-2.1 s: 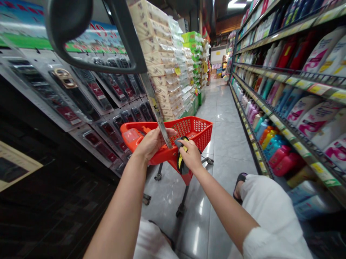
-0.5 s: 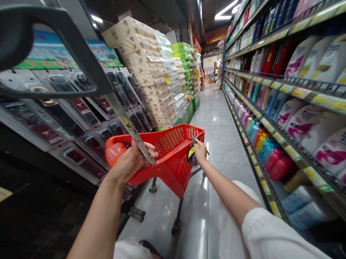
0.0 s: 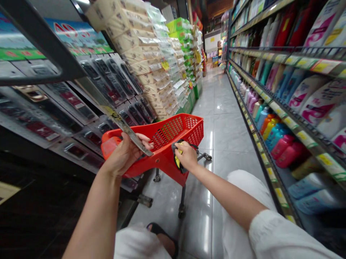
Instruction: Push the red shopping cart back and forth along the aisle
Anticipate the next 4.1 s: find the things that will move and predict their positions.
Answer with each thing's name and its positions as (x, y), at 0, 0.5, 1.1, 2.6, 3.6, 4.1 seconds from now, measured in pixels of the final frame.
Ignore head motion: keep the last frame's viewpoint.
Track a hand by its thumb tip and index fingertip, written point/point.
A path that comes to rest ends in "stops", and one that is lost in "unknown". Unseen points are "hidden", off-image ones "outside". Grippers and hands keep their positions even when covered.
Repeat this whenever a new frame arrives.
small red shopping cart: (163, 148) (165, 148) (166, 147) (173, 144) (175, 145) (179, 143)
grey and yellow cleaning cloth: (180, 157) (191, 151) (175, 163) (191, 142) (193, 169) (197, 150)
left hand: (126, 133)/(149, 141) (125, 134)/(148, 141) (125, 134)/(148, 142) (128, 133)/(149, 144) (133, 132)/(151, 144) (140, 129)/(158, 142)
right hand: (177, 150)/(174, 145) (191, 142)/(190, 137) (172, 163)/(167, 158) (192, 140)/(194, 134) (194, 166)/(195, 162) (198, 145)/(201, 143)

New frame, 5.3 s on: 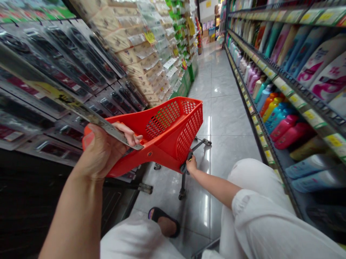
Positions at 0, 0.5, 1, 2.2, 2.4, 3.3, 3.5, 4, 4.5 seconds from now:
small red shopping cart: (161, 138) (156, 143) (151, 140) (155, 139) (156, 138) (152, 141) (154, 140) (153, 140) (148, 143)
grey and yellow cleaning cloth: (187, 161) (174, 177) (155, 169) (194, 121) (190, 125) (176, 139) (190, 126) (179, 139) (164, 157)
left hand: (93, 124)/(133, 135) (87, 126)/(129, 138) (88, 123)/(129, 136) (83, 127)/(126, 139) (85, 128)/(126, 141) (80, 127)/(123, 137) (80, 128)/(124, 140) (80, 131)/(122, 142) (75, 133)/(122, 142)
right hand: (187, 160)/(189, 154) (175, 172)/(178, 169) (150, 159)/(156, 156) (195, 116)/(194, 113) (190, 118)/(188, 117) (175, 144)/(170, 134) (188, 124)/(189, 118) (175, 134)/(176, 134) (160, 160)/(155, 157)

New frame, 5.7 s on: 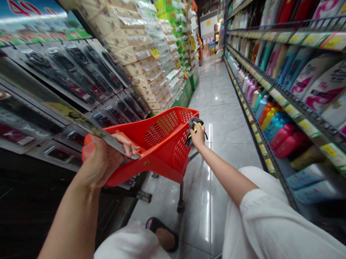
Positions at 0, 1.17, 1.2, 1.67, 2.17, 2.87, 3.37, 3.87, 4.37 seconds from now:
small red shopping cart: (157, 145) (166, 142) (166, 142) (161, 146) (152, 147) (131, 166) (134, 170) (128, 176) (130, 174)
grey and yellow cleaning cloth: (193, 130) (190, 145) (190, 149) (183, 176) (155, 175) (160, 152) (111, 118) (43, 78) hidden
left hand: (96, 137)/(130, 148) (110, 129)/(139, 142) (111, 129)/(139, 141) (106, 131)/(136, 142) (103, 126)/(135, 139) (105, 130)/(140, 135) (115, 133)/(138, 127) (99, 130)/(135, 131) (103, 133)/(142, 132)
right hand: (192, 130)/(193, 124) (188, 146)/(190, 137) (187, 149)/(189, 139) (186, 173)/(186, 167) (153, 167)/(153, 158) (157, 154)/(149, 146) (101, 131)/(94, 120) (44, 111)/(26, 95) unknown

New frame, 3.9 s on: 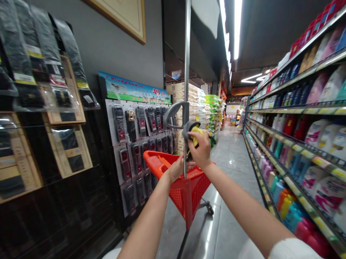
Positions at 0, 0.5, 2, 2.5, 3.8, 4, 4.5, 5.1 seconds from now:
small red shopping cart: (183, 183) (182, 183) (184, 181) (184, 177) (189, 175) (189, 173) (194, 172) (200, 174)
grey and yellow cleaning cloth: (194, 135) (186, 99) (196, 184) (193, 198) (208, 182) (216, 178) (215, 174) (230, 169)
left hand: (183, 152)/(194, 160) (183, 154)/(196, 162) (169, 162)/(169, 165) (171, 166)/(172, 165) (188, 164)/(187, 162) (174, 161)/(174, 160) (184, 161)/(180, 169) (187, 162)/(183, 171)
right hand: (188, 142)/(184, 135) (184, 103)/(181, 97) (194, 182)/(191, 174) (193, 193)/(195, 184) (209, 184)/(201, 172) (214, 173)/(209, 168) (210, 177)/(212, 165) (229, 177)/(224, 165)

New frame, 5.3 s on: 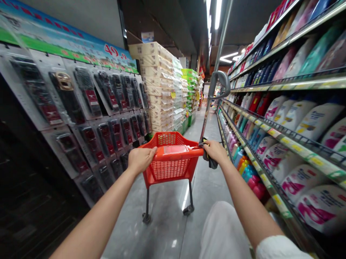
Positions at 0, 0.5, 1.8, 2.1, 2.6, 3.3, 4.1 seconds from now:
grey and yellow cleaning cloth: (208, 153) (206, 148) (208, 144) (203, 143) (191, 149) (182, 145) (201, 146)
left hand: (156, 148)/(152, 158) (156, 147)/(151, 156) (160, 147)/(156, 157) (158, 147)/(154, 156) (160, 147)/(154, 157) (167, 157)/(163, 163) (166, 157)/(166, 166)
right hand: (205, 146)/(201, 146) (200, 141)/(202, 143) (202, 140)/(202, 139) (199, 140)/(200, 139) (186, 151)/(185, 147) (179, 151)/(179, 151) (199, 141)/(199, 140)

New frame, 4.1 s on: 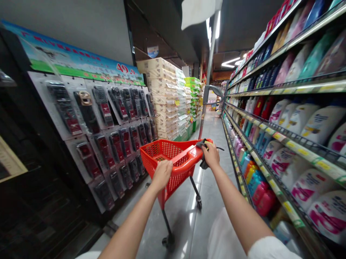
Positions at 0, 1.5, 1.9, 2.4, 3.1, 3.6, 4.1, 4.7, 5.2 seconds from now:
small red shopping cart: (170, 164) (164, 166) (164, 166) (165, 164) (169, 168) (171, 166) (170, 169) (174, 177) (179, 182)
grey and yellow cleaning cloth: (205, 151) (204, 147) (187, 155) (201, 154) (213, 158) (208, 155) (224, 150) (207, 158) (197, 177)
left hand: (172, 161)/(171, 171) (172, 165)/(172, 175) (170, 164)/(169, 173) (174, 160)/(181, 166) (171, 165)/(171, 162) (178, 168)/(178, 163) (182, 173)/(182, 163) (179, 186)/(179, 176) (165, 179)/(166, 171)
right hand: (203, 146)/(202, 145) (195, 142)/(197, 142) (183, 159)/(184, 158) (200, 151)/(199, 150) (209, 162)/(208, 161) (203, 162)/(200, 156) (220, 150)/(221, 149) (205, 163)/(204, 161) (198, 170)/(198, 171)

